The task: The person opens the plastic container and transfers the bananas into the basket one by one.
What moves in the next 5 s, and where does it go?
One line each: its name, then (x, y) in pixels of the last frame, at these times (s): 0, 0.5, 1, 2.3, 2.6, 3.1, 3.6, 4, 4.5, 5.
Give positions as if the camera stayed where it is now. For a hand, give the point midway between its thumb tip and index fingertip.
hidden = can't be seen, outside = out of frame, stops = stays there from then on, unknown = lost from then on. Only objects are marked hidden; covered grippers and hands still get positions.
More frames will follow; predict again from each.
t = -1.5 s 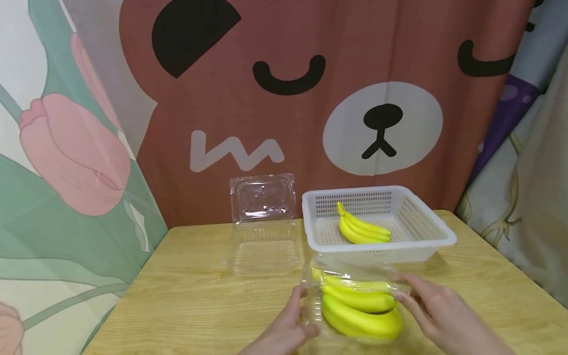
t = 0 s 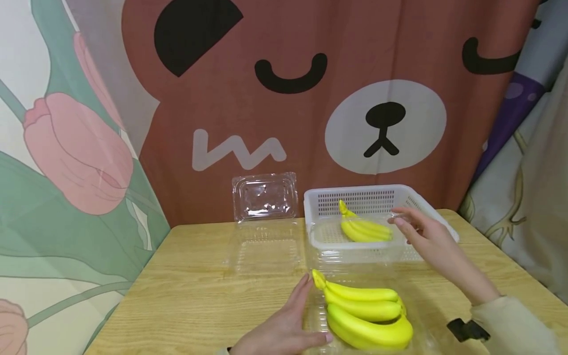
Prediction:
pair of loose yellow bananas: (369, 331) (369, 331) (369, 331) (361, 331) (366, 322) (370, 322) (376, 320) (375, 313) (389, 299) (425, 278)
right hand: (396, 214) (397, 214) (406, 225) (365, 344) (365, 330) (367, 325) (368, 312) (368, 301) (388, 292) (426, 274)

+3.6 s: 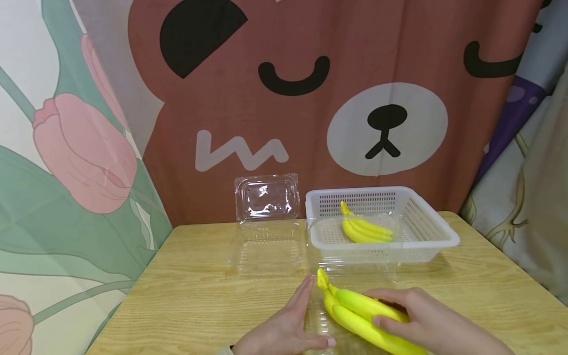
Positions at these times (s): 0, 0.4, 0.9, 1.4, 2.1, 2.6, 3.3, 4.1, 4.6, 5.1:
pair of loose yellow bananas: (377, 319) (377, 312) (390, 298) (426, 278) (440, 231) (393, 215) (375, 229) (372, 230) (378, 232) (378, 232)
right hand: (369, 312) (369, 301) (389, 292) (427, 275) (444, 226) (398, 213) (378, 226) (376, 227) (390, 215) (408, 225)

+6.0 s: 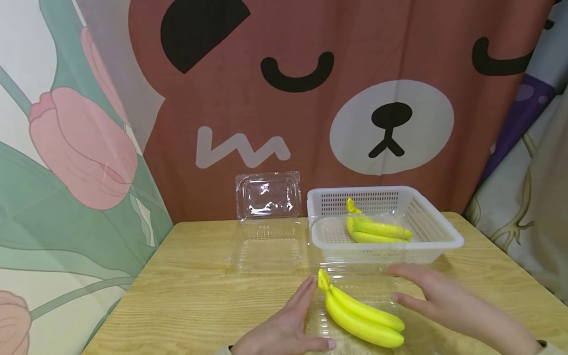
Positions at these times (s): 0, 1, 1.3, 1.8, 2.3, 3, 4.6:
yellow banana bunch with stem: (360, 317) (353, 315) (352, 316) (355, 303) (366, 301) (422, 295) (407, 207)
right hand: (387, 287) (357, 326) (359, 328) (359, 312) (369, 310) (427, 305) (416, 215)

